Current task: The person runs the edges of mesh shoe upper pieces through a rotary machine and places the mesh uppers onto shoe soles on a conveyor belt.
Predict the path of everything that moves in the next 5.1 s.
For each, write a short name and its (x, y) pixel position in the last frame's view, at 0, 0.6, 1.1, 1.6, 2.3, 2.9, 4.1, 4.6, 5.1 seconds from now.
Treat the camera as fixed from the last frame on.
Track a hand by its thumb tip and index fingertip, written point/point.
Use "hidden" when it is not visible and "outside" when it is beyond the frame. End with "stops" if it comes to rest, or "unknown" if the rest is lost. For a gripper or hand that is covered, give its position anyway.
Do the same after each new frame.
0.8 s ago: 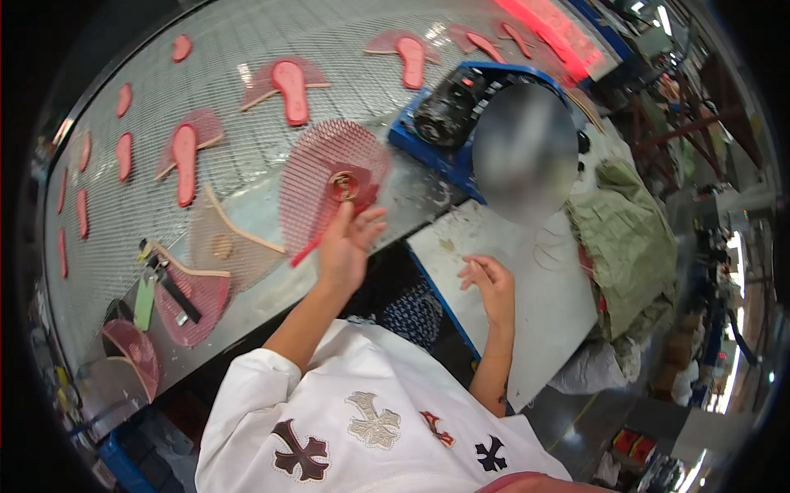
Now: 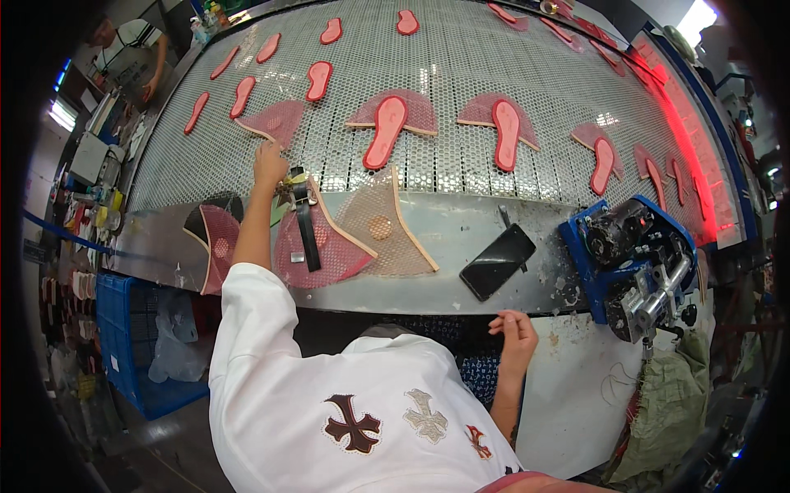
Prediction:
red mesh shoe upper: (275, 124) (278, 110) (344, 110) stops
pink shoe sole: (318, 81) (318, 81) (329, 73) (330, 71) (335, 135) stops
red mesh shoe upper: hidden hidden hidden hidden hidden hidden (591, 430) (605, 421) (583, 388)
left hand: (280, 159)/(279, 139) (289, 138)/(290, 131) (324, 93)/(307, 85) (315, 99)/(294, 81) (338, 154)/(328, 124) (463, 205)/(469, 199) (470, 201)/(472, 194) (515, 261)/(522, 259) (595, 361)/(587, 370)
right hand: (510, 315)/(502, 314) (443, 305)/(453, 280) (433, 308)/(451, 285) (428, 306)/(445, 286) (491, 314)/(513, 299) (612, 422)/(613, 433) (575, 455)/(572, 448) (595, 469)/(593, 461) (594, 431)/(600, 419)

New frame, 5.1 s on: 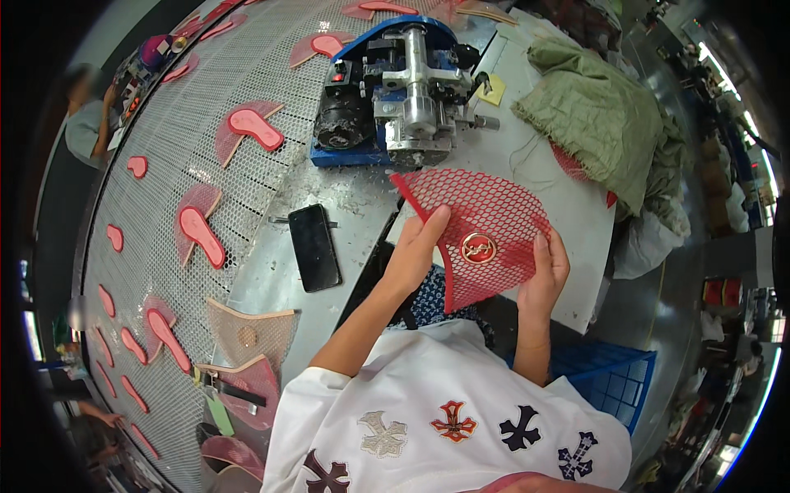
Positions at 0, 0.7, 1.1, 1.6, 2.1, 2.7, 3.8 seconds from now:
red mesh shoe upper: (478, 232) (458, 191) (417, 201) (402, 194) (224, 314) (143, 406) (161, 368)
left hand: (443, 212)/(461, 215) (429, 163)/(446, 169) (413, 216)/(430, 214) (420, 209)/(458, 214) (255, 312)/(242, 292) (161, 415)/(144, 418) (168, 349)/(156, 354)
right hand: (544, 236)/(536, 220) (515, 176)/(506, 161) (466, 162)/(458, 169) (479, 172)/(475, 177) (395, 268)/(390, 271) (358, 274)/(351, 273) (310, 351)/(292, 344)

